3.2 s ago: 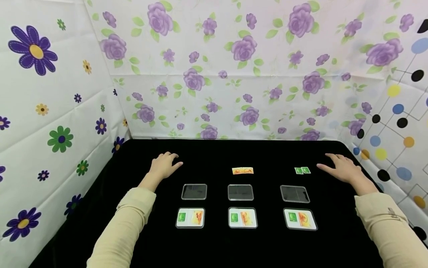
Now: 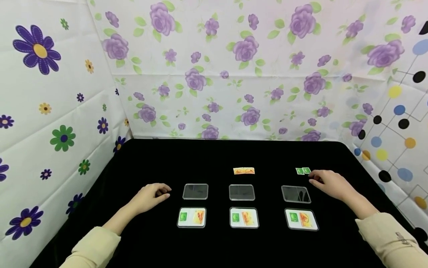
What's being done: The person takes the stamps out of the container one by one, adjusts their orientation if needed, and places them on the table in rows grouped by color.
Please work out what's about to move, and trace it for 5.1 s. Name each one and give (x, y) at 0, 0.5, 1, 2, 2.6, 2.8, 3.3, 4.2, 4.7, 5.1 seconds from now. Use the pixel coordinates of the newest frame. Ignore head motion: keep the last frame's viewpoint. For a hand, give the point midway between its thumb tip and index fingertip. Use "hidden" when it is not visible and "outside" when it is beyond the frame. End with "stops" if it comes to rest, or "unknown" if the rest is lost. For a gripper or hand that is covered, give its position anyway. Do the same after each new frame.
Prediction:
left hand: (169, 191) (172, 201) (177, 209) (178, 215) stops
right hand: (303, 179) (292, 181) (278, 184) (249, 192) (236, 198) (231, 201) (220, 205) (199, 212) (191, 212) (188, 214)

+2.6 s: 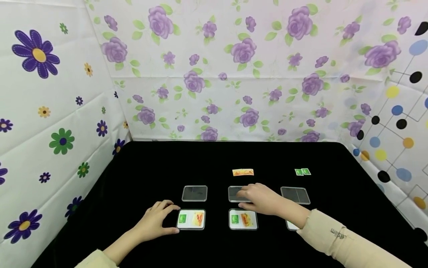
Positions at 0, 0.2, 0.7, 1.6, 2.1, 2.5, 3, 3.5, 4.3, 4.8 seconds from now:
right hand: (235, 199) (229, 203) (219, 207) (198, 214) (190, 214) (187, 216) (183, 217) stops

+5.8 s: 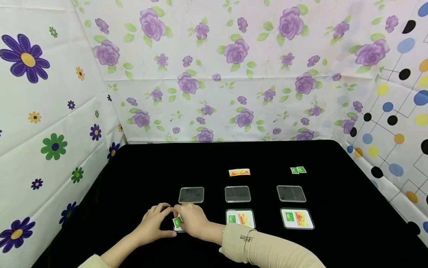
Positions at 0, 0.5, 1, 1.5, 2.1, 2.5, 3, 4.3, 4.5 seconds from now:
green stamp: (178, 222) (178, 222) (179, 221) (182, 219) (193, 218) (206, 217) (218, 212) (252, 194) (257, 189)
right hand: (178, 218) (180, 216) (181, 214) (183, 212) (192, 212) (204, 211) (217, 208) (251, 191) (255, 186)

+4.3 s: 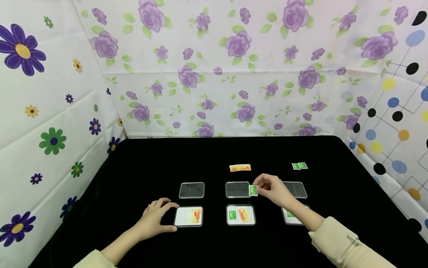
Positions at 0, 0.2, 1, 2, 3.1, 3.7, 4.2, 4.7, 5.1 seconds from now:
green stamp: (253, 191) (257, 185) (267, 170) (276, 158) (284, 162) (287, 166) stops
right hand: (252, 187) (256, 182) (265, 166) (274, 155) (281, 159) (284, 162) stops

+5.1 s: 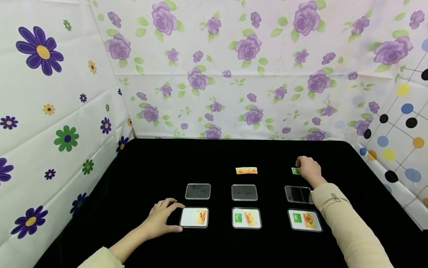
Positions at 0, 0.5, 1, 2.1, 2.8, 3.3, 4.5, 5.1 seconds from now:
right hand: (294, 167) (294, 167) (293, 168) (283, 171) (269, 174) (253, 179) (225, 196) (212, 206)

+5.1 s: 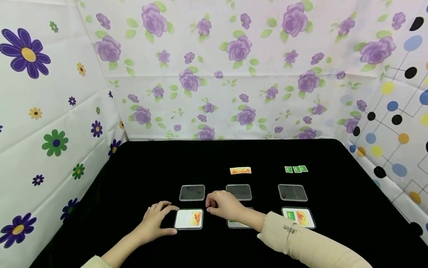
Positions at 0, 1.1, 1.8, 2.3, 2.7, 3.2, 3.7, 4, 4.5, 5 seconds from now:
yellow and orange stamp: (196, 218) (196, 218) (196, 218) (196, 218) (195, 218) (196, 218) (198, 210) (202, 204) (207, 200) (212, 195)
right hand: (206, 207) (194, 215) (195, 216) (195, 216) (195, 215) (193, 216) (196, 204) (201, 198) (207, 193) (213, 188)

